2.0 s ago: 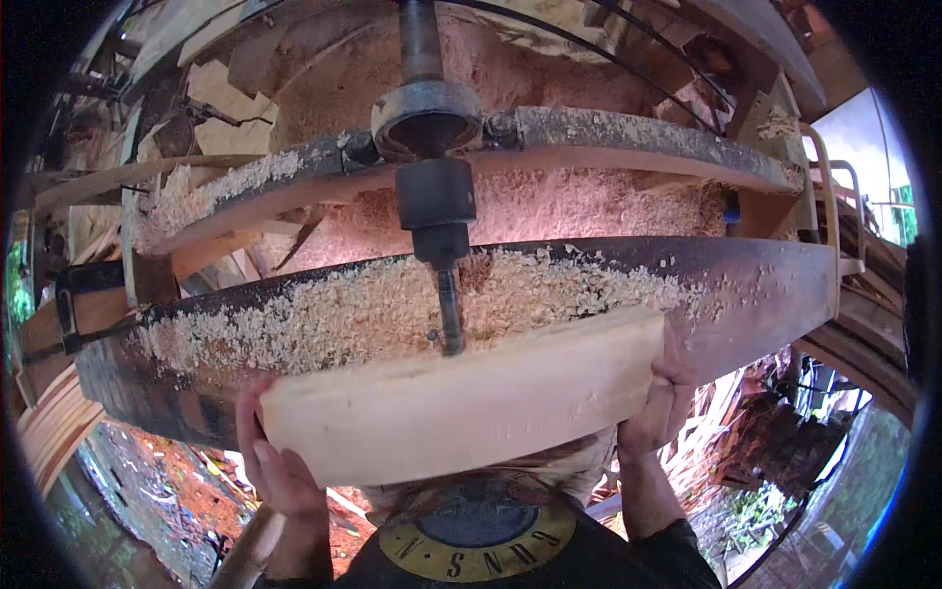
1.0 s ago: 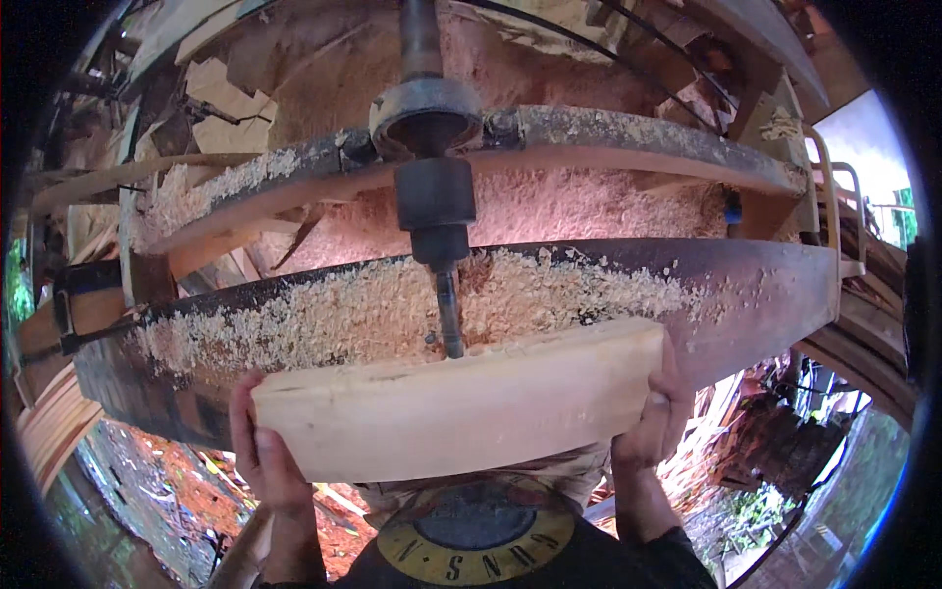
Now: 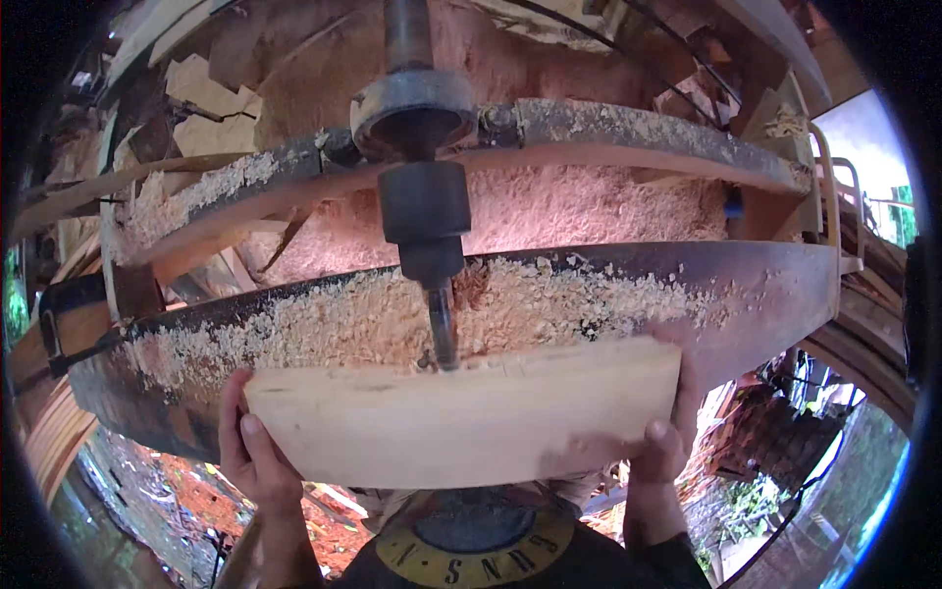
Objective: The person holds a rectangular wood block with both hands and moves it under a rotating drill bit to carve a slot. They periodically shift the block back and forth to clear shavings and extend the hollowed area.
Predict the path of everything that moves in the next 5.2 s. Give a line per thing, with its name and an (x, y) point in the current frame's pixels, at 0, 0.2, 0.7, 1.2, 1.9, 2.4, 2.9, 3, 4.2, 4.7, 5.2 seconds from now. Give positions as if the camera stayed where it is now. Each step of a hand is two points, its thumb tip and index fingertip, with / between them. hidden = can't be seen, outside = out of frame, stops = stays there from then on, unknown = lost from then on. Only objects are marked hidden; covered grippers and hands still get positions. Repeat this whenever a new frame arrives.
pale rectangular wood block: (462, 420) (464, 427) (462, 429) (450, 441) (444, 436) (444, 438) (451, 421) (454, 425) (446, 424) (445, 445) (449, 443)
right hand: (667, 422)/(668, 335) (667, 431)/(668, 350) (676, 448)/(661, 355) (644, 464)/(648, 379) (651, 451)/(663, 366) (652, 447)/(664, 369) (666, 433)/(680, 360) (665, 439)/(675, 364) (646, 442)/(660, 358) (641, 469)/(652, 393) (642, 473)/(652, 392)

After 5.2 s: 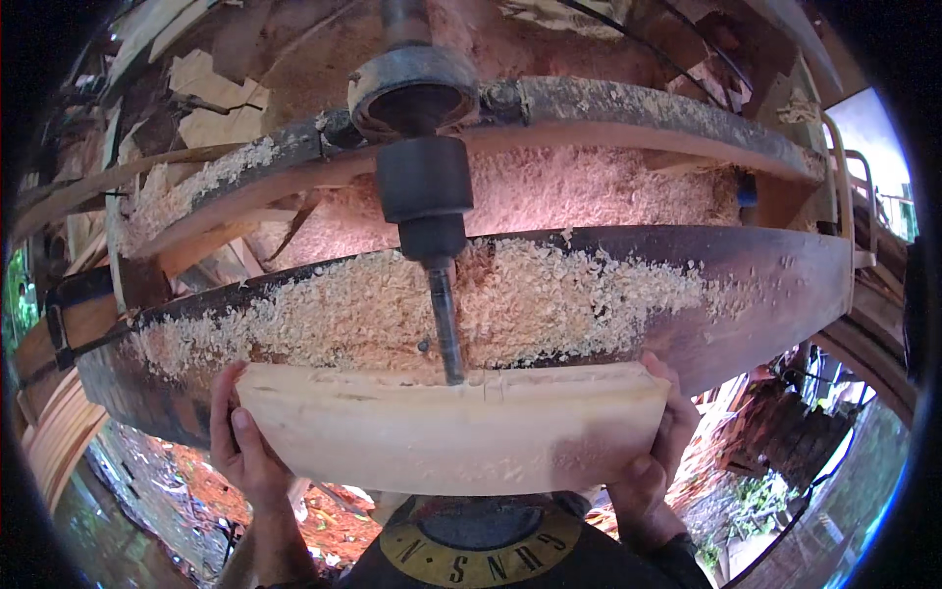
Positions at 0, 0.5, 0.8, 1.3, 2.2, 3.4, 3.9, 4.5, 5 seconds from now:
pale rectangular wood block: (450, 430) (449, 438) (453, 448) (449, 439) (434, 426) (434, 412) (436, 423) (435, 421) (437, 434)
left hand: (236, 412)/(228, 371) (235, 418)/(227, 376) (238, 441)/(217, 396) (241, 419)/(229, 380) (235, 410)/(221, 370) (228, 397)/(217, 359) (230, 409)/(222, 372) stops
right hand: (651, 464)/(663, 379) (635, 472)/(657, 399) (632, 495)/(663, 424) (647, 476)/(656, 388) (644, 449)/(657, 369) (627, 429)/(635, 328) (628, 439)/(631, 324) (636, 438)/(637, 335) (630, 462)/(647, 376)

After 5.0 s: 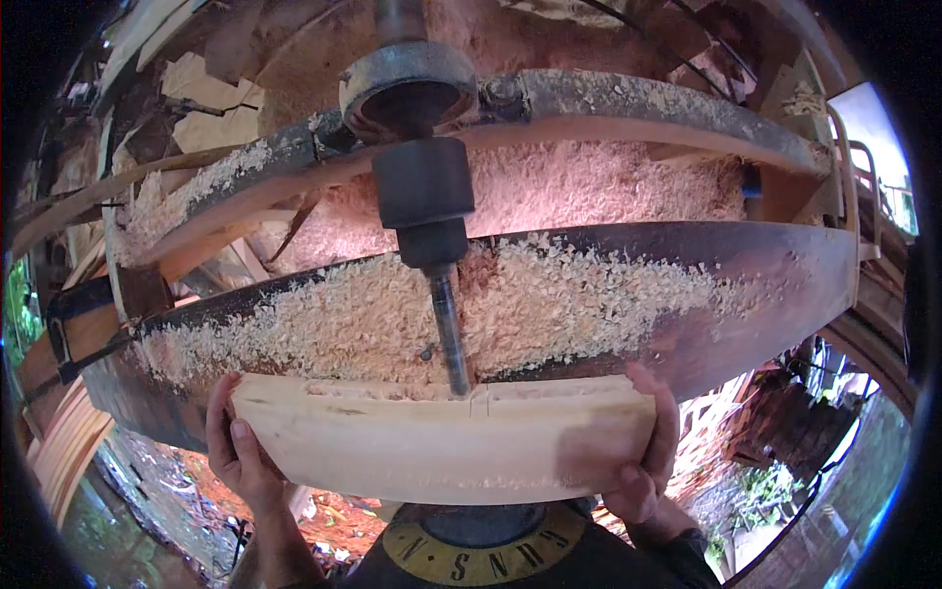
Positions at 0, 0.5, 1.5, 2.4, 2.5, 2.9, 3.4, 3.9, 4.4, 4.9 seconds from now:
pale rectangular wood block: (443, 440) (444, 430) (438, 413) (400, 419) (399, 421) (391, 428) (412, 419) (410, 420) (412, 420) (422, 416)
left hand: (235, 420)/(224, 382) (232, 416)/(221, 377) (237, 407)/(220, 354) (226, 437)/(207, 381) (223, 441)/(201, 383) (222, 448)/(171, 369) (250, 413)/(220, 345) (251, 410)/(219, 342) (250, 406)/(222, 340) (259, 402)/(225, 331)
right hand: (636, 466)/(655, 378) (652, 454)/(654, 360) (632, 438)/(661, 327) (542, 449)/(584, 335) (542, 449)/(584, 335) (548, 446)/(585, 335) (542, 468)/(587, 369) (547, 460)/(593, 369) (549, 458)/(591, 368) (565, 446)/(619, 358)

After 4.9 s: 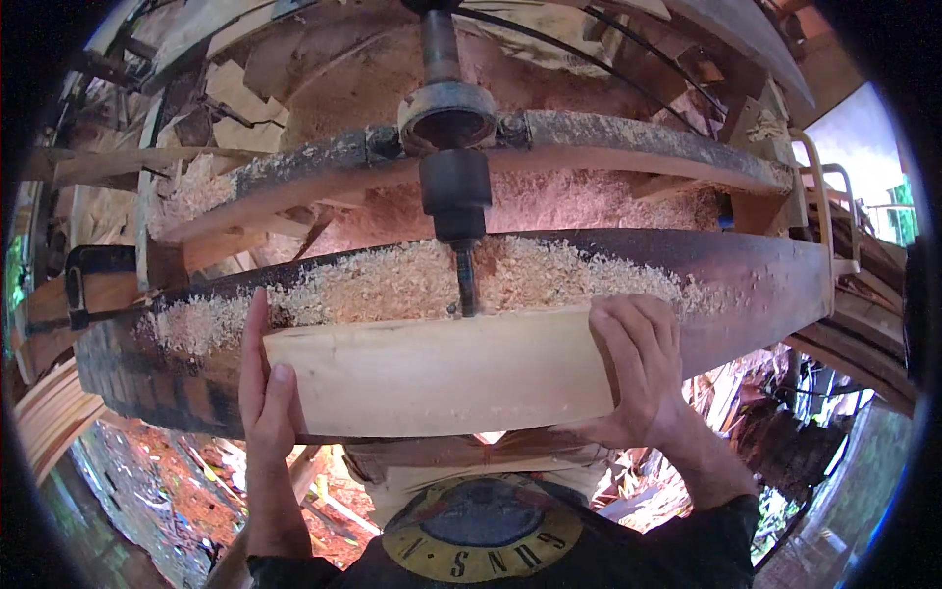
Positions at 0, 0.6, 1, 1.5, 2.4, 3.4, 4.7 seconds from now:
pale rectangular wood block: (442, 374) (526, 372) (432, 388) (520, 369) (429, 376) (525, 363) (522, 364)
left hand: (284, 367)/(259, 301) (381, 377)/(333, 297) (271, 403)/(237, 341) (358, 370)/(306, 288) (253, 396)/(216, 325) (365, 366)/(306, 293) (365, 365)/(308, 294)
right hand: (563, 411)/(603, 319) (631, 392)/(673, 306) (565, 412)/(589, 313) (623, 397)/(662, 308) (548, 412)/(569, 315) (630, 386)/(666, 299) (630, 382)/(667, 294)

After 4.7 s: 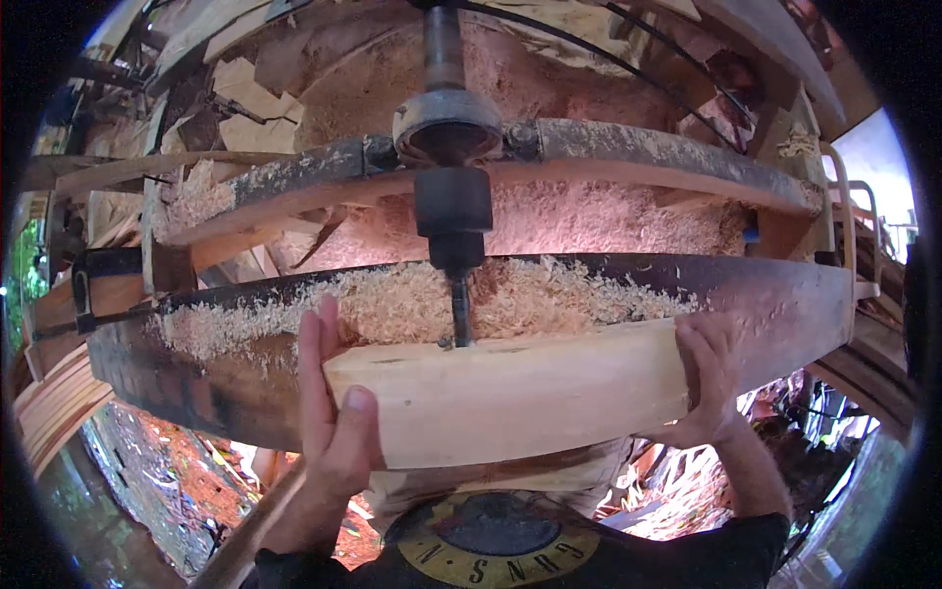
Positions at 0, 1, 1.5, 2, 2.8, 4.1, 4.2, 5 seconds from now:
pale rectangular wood block: (515, 399) (522, 399) (416, 401) (451, 456) (809, 281) (789, 298) (793, 300) (851, 470)
left hand: (353, 389)/(301, 312) (358, 382)/(308, 307) (239, 381)/(209, 320) (286, 433)/(277, 383) (591, 583)/(652, 551) (461, 510)/(478, 494) (463, 510)/(482, 494) outside/(641, 559)
right hand: (634, 416)/(681, 329) (639, 415)/(690, 328) (545, 436)/(584, 339) (570, 481)/(612, 410) (781, 402)/(772, 350) (804, 351)/(775, 310) (800, 361)/(773, 319) (742, 530)/(720, 464)

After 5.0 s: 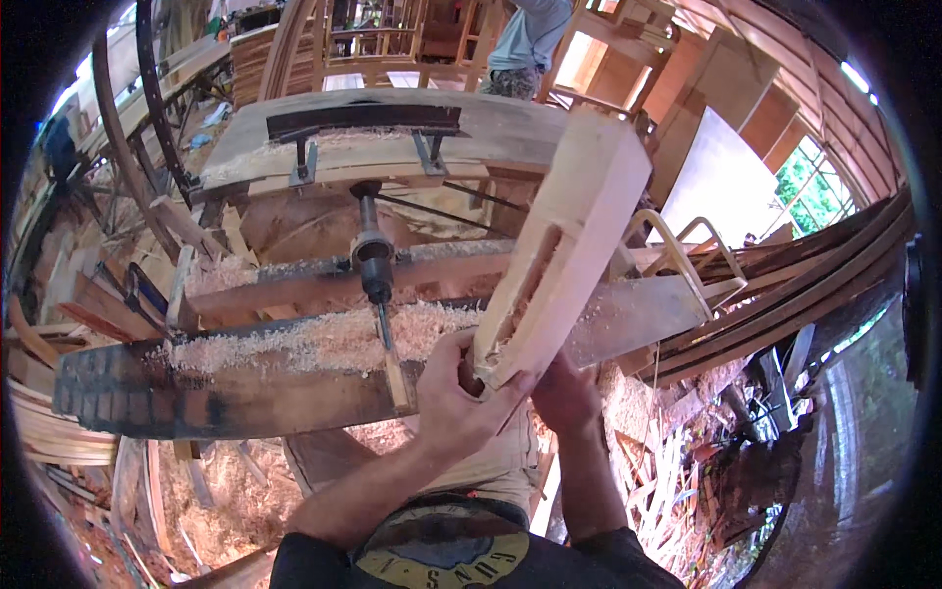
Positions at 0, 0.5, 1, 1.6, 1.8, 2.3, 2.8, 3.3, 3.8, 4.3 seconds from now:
pale rectangular wood block: (561, 253) (542, 321) (535, 330) (525, 321) (521, 315) (531, 323) (541, 337) (541, 340) (533, 340) (542, 349)
left hand: (527, 382)/(492, 339) (522, 413)/(520, 355) (491, 396)/(484, 390) (525, 387)/(515, 325) (521, 377)/(510, 321) (491, 400)/(481, 380) (412, 414)/(404, 383) (492, 414)/(505, 389) (397, 402)/(399, 402) (341, 455)/(342, 447)
right hand: (589, 361)/(539, 335) (550, 351)/(501, 338) (538, 359)/(490, 343) (529, 369)/(490, 359) (523, 372)/(497, 366) (538, 373)/(515, 359) (563, 363)/(527, 352) (556, 360)/(511, 350) (556, 361)/(517, 349) (569, 337)/(522, 341)

